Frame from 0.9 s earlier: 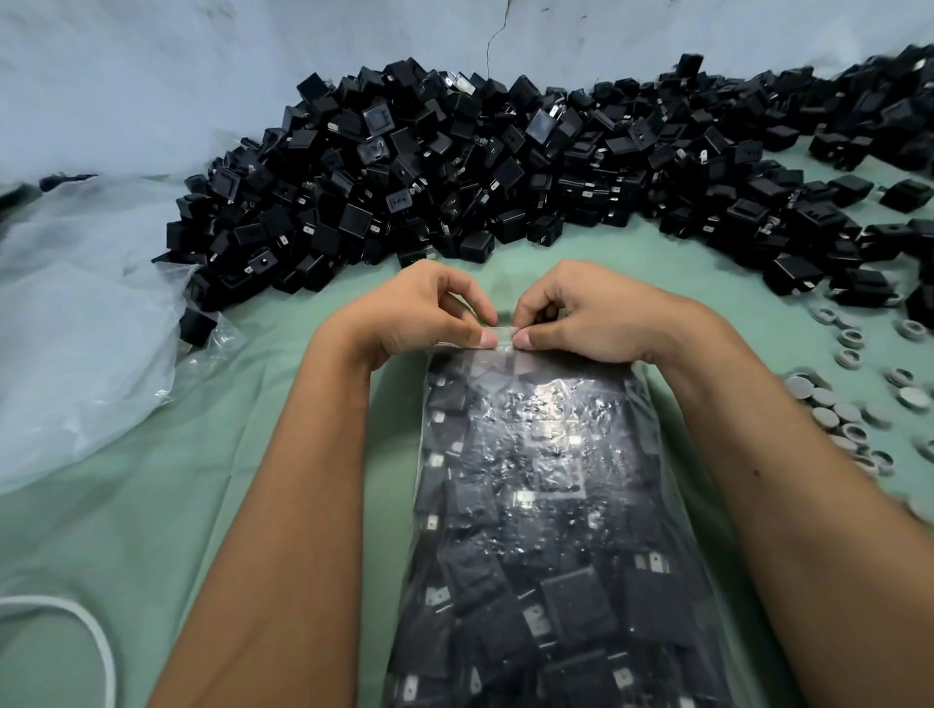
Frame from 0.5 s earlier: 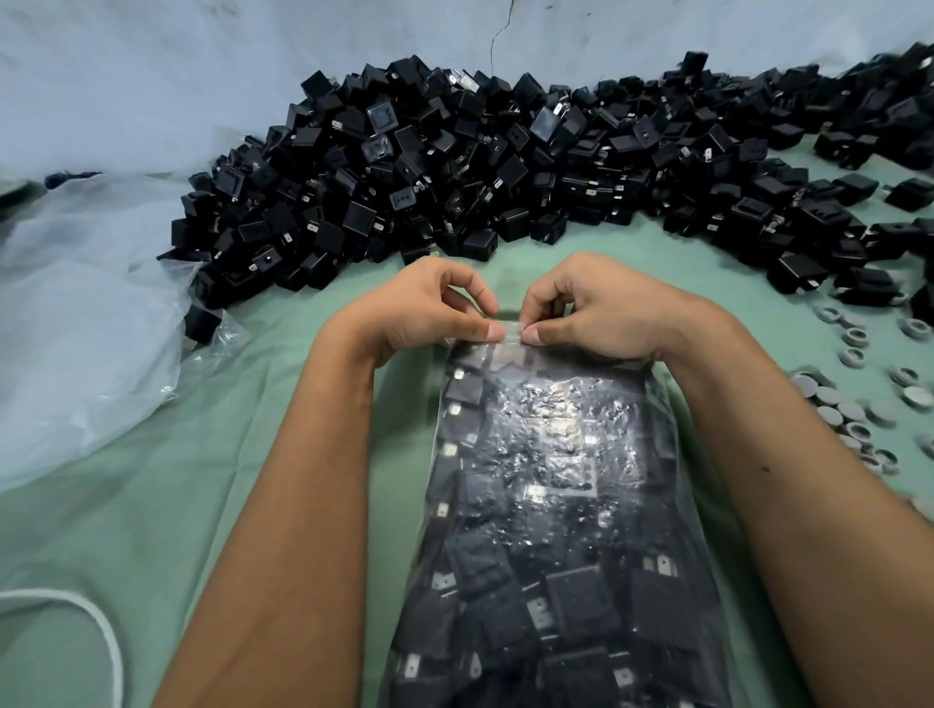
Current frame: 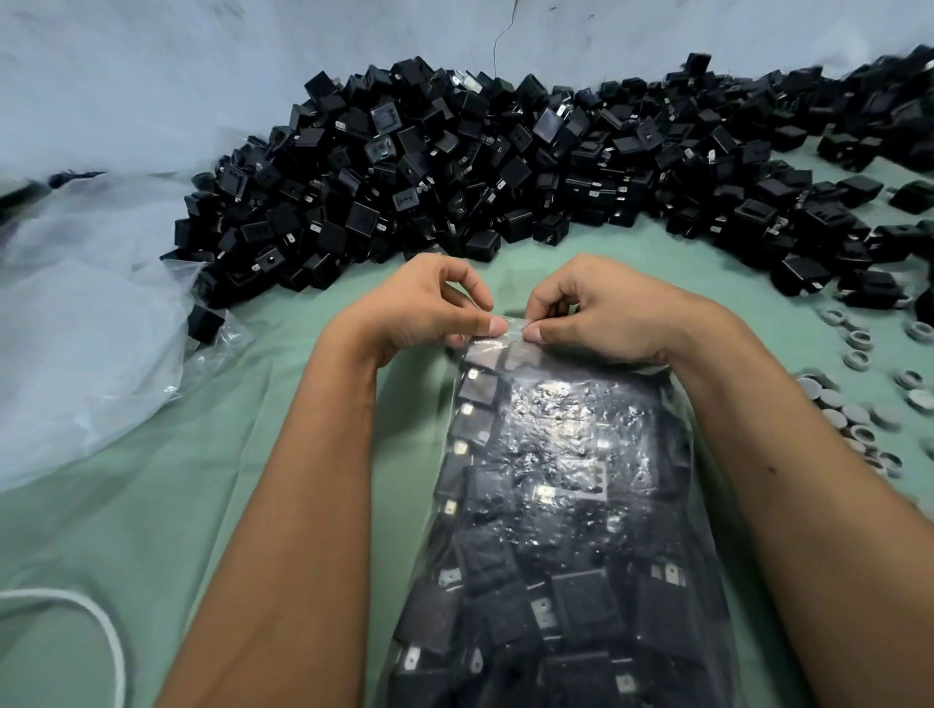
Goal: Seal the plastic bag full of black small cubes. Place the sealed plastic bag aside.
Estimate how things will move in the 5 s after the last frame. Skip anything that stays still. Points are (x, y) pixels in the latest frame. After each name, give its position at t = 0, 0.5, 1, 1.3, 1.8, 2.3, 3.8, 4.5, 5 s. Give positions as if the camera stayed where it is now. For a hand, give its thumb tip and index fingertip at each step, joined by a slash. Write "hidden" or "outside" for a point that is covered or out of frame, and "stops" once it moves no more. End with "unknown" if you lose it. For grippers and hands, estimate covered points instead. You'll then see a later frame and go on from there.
clear zip bag of black cube chargers: (563, 534) (563, 533) (563, 535) (565, 533) (560, 531) (530, 520) (537, 477) (551, 448) (552, 461)
left hand: (500, 333)/(483, 312) (495, 331)/(479, 307) (482, 333)/(478, 301) (479, 335)/(473, 309) (486, 335)/(486, 318) (451, 313)/(443, 293) (485, 306)/(474, 298) (538, 257)/(518, 284) (468, 358)/(411, 362)
right hand: (523, 332)/(528, 341) (503, 326)/(519, 343) (501, 329)/(511, 337) (515, 329)/(529, 342) (533, 331)/(557, 349) (569, 300)/(629, 330) (565, 276)/(579, 303) (535, 286)/(559, 268) (551, 364)/(605, 425)

